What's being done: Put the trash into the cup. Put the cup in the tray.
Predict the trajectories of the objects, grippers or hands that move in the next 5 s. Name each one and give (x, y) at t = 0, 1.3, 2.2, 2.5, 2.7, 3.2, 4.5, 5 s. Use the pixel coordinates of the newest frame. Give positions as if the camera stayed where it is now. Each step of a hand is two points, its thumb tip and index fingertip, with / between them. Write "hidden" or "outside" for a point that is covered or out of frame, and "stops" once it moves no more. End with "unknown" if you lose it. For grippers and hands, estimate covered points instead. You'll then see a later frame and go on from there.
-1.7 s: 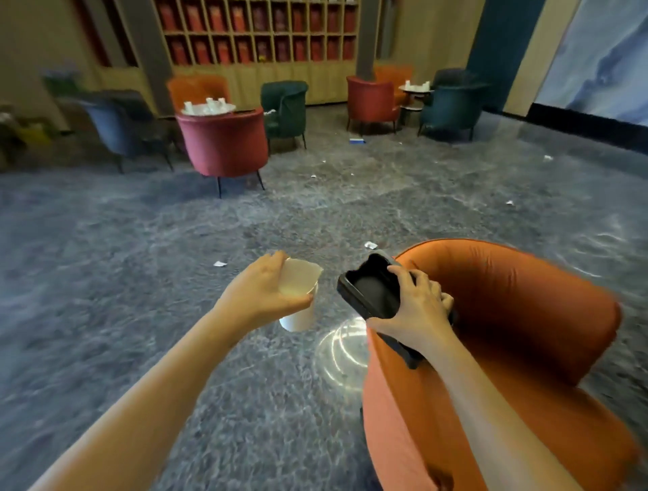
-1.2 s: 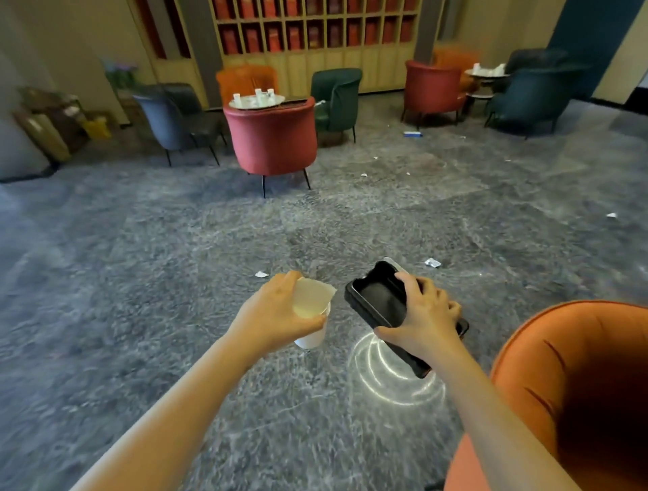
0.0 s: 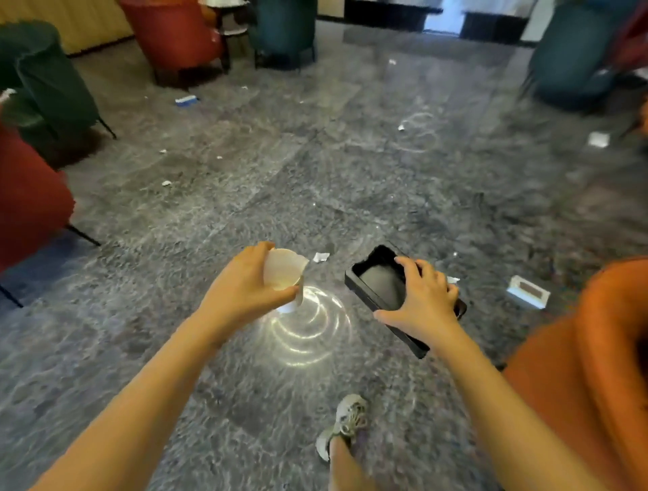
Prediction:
white paper cups stuffed with paper: (286, 277) (610, 101) outside outside outside (573, 284) (575, 281) (543, 286)
black plastic tray: (392, 292) (640, 188) outside outside (593, 228) (497, 294) (524, 296) (524, 296)
left hand: (303, 286)/(283, 257) (612, 103)/(622, 90) outside outside outside (563, 281)/(581, 290) (565, 280)/(588, 288) (535, 283)/(554, 295)
right hand: (369, 308)/(396, 254) (621, 164)/outside outside outside (617, 199)/(631, 212) (516, 278)/(513, 290) (539, 282)/(540, 294) (467, 283)/(458, 284)

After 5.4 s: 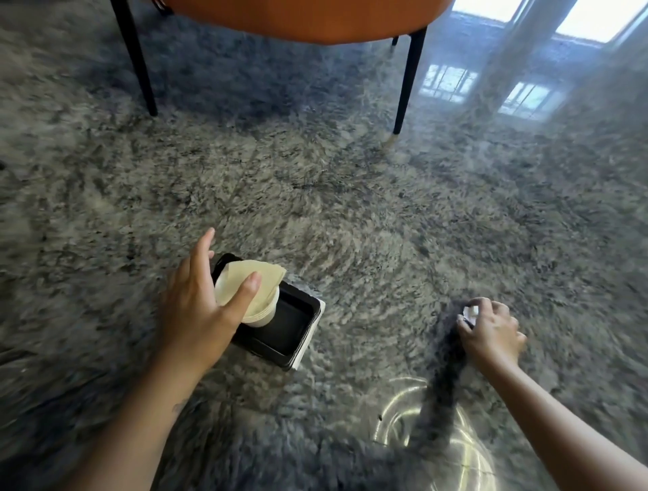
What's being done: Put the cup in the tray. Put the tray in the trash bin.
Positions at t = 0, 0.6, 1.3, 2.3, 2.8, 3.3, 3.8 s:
white paper cups stuffed with paper: (253, 292) (253, 292) (253, 292) (253, 292) (263, 293) (268, 273) (255, 273)
black plastic tray: (278, 320) (278, 320) (278, 320) (275, 331) (281, 328) (282, 311) (298, 315)
flat white product box: (310, 333) (310, 333) (310, 333) (284, 368) (276, 360) (268, 337) (286, 345)
torn white paper scrap: (470, 315) (305, 309) (298, 318) (299, 321) (307, 318) (316, 296) (316, 296)
left hand: (256, 279)/(216, 226) (205, 292)/(181, 251) (220, 297)/(193, 276) (225, 312)/(212, 290) (230, 312)/(222, 303) (231, 308)/(209, 273) (286, 301)/(244, 242)
right hand: (461, 317)/(475, 308) (301, 306)/(305, 301) (297, 295)/(316, 281) (301, 322)/(331, 299) (294, 334)/(298, 325) (307, 319)/(312, 297) (305, 319)/(311, 302)

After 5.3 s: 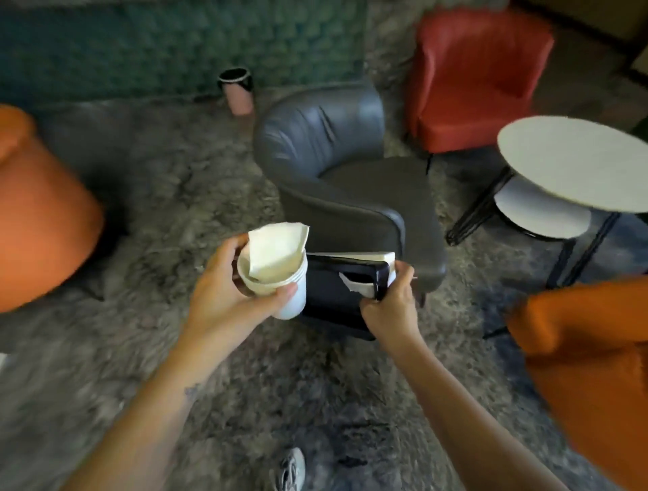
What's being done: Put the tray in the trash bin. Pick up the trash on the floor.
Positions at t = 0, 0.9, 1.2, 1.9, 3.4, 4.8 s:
white paper cups stuffed with paper: (275, 269) (8, 62) (69, 15) outside (216, 43) hidden
black plastic tray: (337, 294) (124, 121) (144, 65) (195, 3) (229, 59) hidden
flat white product box: (354, 257) (121, 86) (143, 37) outside (236, 54) hidden
torn white paper scrap: (357, 284) (129, 102) (148, 50) outside (232, 56) hidden
left hand: (297, 291)/(267, 239) (24, 69)/outside (79, 20)/(62, 11) outside (219, 48)/(214, 44) outside
right hand: (365, 298)/(383, 272) (143, 113)/(151, 95) (159, 59)/(166, 47) (204, 1)/outside (231, 56)/(240, 56) outside

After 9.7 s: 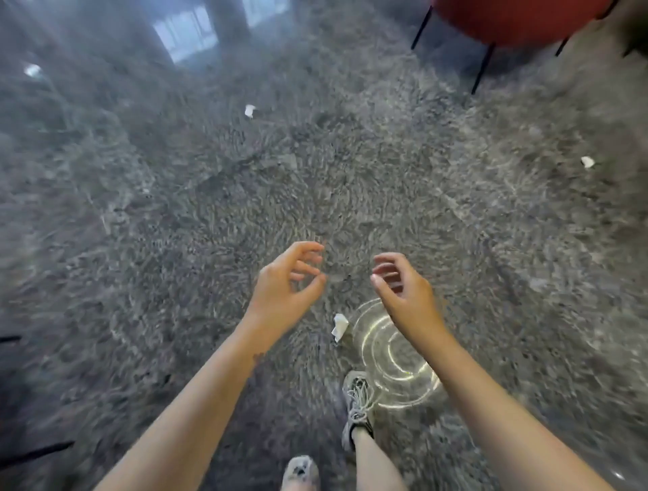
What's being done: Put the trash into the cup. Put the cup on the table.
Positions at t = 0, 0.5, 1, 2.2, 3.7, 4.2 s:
crumpled white paper cup piece: (339, 327) (339, 327) (339, 322) outside (224, 95) outside
angular white paper cup piece: (249, 111) (249, 111) (249, 111) (249, 111) (247, 109) outside
left hand: (323, 277)/(326, 253) (325, 313)/(325, 304) (323, 315)/(323, 308) outside (224, 93)/(224, 90) outside
right hand: (369, 276)/(371, 262) (337, 325)/(337, 300) (345, 329)/(339, 315) outside (246, 115)/(250, 112) outside

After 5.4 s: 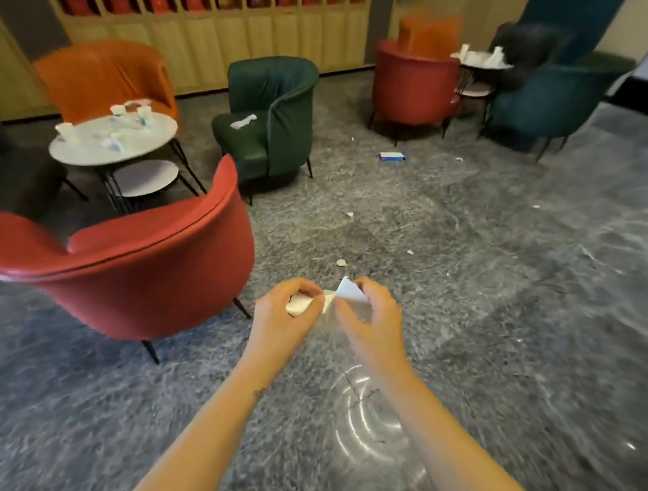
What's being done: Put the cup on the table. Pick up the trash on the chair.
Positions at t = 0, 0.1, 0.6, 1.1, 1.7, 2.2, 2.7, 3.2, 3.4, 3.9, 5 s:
crumpled white paper cup piece: (307, 303) (337, 276) (390, 161) (406, 119) (383, 205) (367, 236) (343, 246) (342, 257) (342, 248) (340, 193) (332, 202)
angular white paper cup piece: (349, 293) (379, 252) (408, 138) (422, 99) (392, 193) (375, 227) (348, 235) (344, 247) (345, 237) (344, 179) (335, 193)
tiny white paper scrap: (410, 252) (410, 252) (410, 252) (410, 252) (410, 252) (408, 252) (352, 253) (343, 264) (348, 255) hidden hidden
round paper cup bottom: (341, 262) (341, 262) (341, 262) (341, 262) (341, 262) (341, 262) (341, 262) (340, 264) (345, 253) (355, 193) (350, 216)
left hand: (320, 298)/(323, 298) (350, 271)/(354, 271) (400, 162)/(403, 159) (411, 119)/(414, 118) (385, 204)/(385, 203) (368, 236)/(370, 234) (342, 243)/(344, 244) (341, 254)/(342, 257) (341, 245)/(343, 248) (340, 191)/(341, 191) (333, 202)/(335, 200)
right hand: (336, 299)/(346, 309) (363, 266)/(368, 274) (410, 156)/(410, 149) (450, 131)/(450, 125) (413, 225)/(414, 223) (407, 253)/(406, 251) (350, 255)/(349, 251) (341, 265)/(338, 261) (343, 254)/(345, 253) (354, 195)/(358, 191) (349, 217)/(350, 216)

